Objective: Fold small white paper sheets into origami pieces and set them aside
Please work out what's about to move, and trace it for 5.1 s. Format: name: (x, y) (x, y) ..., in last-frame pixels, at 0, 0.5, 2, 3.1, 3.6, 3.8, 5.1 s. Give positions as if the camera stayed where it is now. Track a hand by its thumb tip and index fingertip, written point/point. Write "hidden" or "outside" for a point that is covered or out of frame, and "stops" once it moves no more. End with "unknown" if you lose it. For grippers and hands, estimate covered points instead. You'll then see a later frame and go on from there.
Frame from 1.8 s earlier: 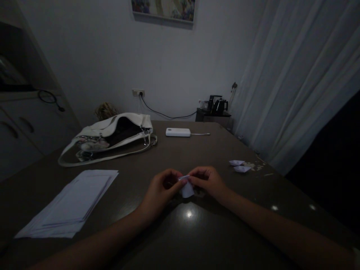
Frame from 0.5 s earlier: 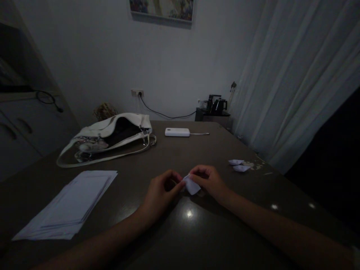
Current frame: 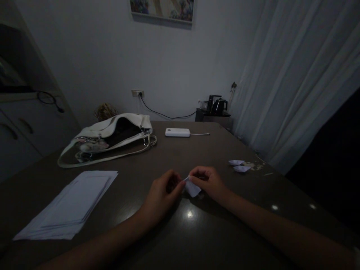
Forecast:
small folded white paper: (192, 187) (191, 186) (193, 189) (190, 188) (190, 188) (190, 187) (183, 182)
left hand: (186, 182)/(183, 184) (185, 181)/(184, 184) (188, 184)/(189, 194) (191, 188)/(186, 206) (191, 190)/(186, 206) (192, 192)/(186, 207) (187, 180)/(183, 204)
right hand: (188, 178)/(189, 180) (189, 176)/(190, 177) (189, 176)/(192, 178) (188, 177)/(190, 178) (189, 176)/(190, 178) (189, 175)/(190, 177) (187, 187)/(189, 196)

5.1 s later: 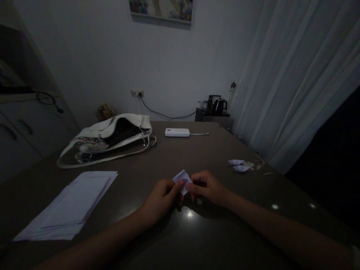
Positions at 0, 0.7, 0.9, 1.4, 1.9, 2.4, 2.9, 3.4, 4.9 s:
small folded white paper: (183, 181) (189, 180) (188, 178) (187, 184) (185, 186) (184, 186) (183, 186) (184, 187) (189, 192)
left hand: (186, 180)/(183, 204) (182, 177)/(186, 197) (186, 181)/(189, 202) (182, 191)/(188, 187) (186, 194)/(188, 187) (184, 192)/(188, 189) (181, 192)/(187, 193) (182, 191)/(189, 187) (186, 198)/(189, 193)
right hand: (186, 187)/(189, 196) (191, 179)/(197, 186) (192, 172)/(196, 179) (189, 178)/(186, 175) (195, 182)/(190, 182) (192, 188)/(190, 188) (189, 195)/(187, 194) (192, 189)/(189, 188) (198, 177)/(194, 175)

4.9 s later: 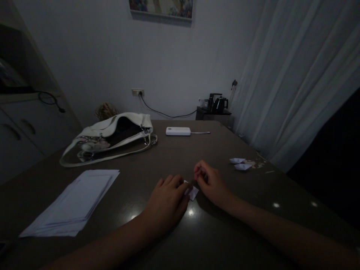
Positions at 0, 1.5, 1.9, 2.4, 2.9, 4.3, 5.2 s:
left hand: (188, 196)/(191, 192) (184, 192)/(188, 191) (186, 192)/(189, 187) (184, 183)/(184, 185) (180, 177)/(180, 180) (180, 187)/(179, 185) (183, 183)/(180, 175)
right hand: (199, 176)/(195, 173) (196, 185)/(193, 189) (197, 187)/(194, 186) (191, 178)/(191, 175) (189, 186)/(190, 182) (194, 185)/(187, 184) (192, 184)/(190, 182)

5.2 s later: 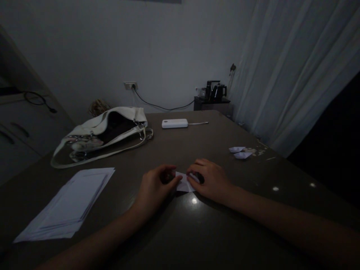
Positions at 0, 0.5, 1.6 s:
left hand: (180, 177)/(177, 168) (179, 179)/(177, 175) (182, 185)/(188, 185)

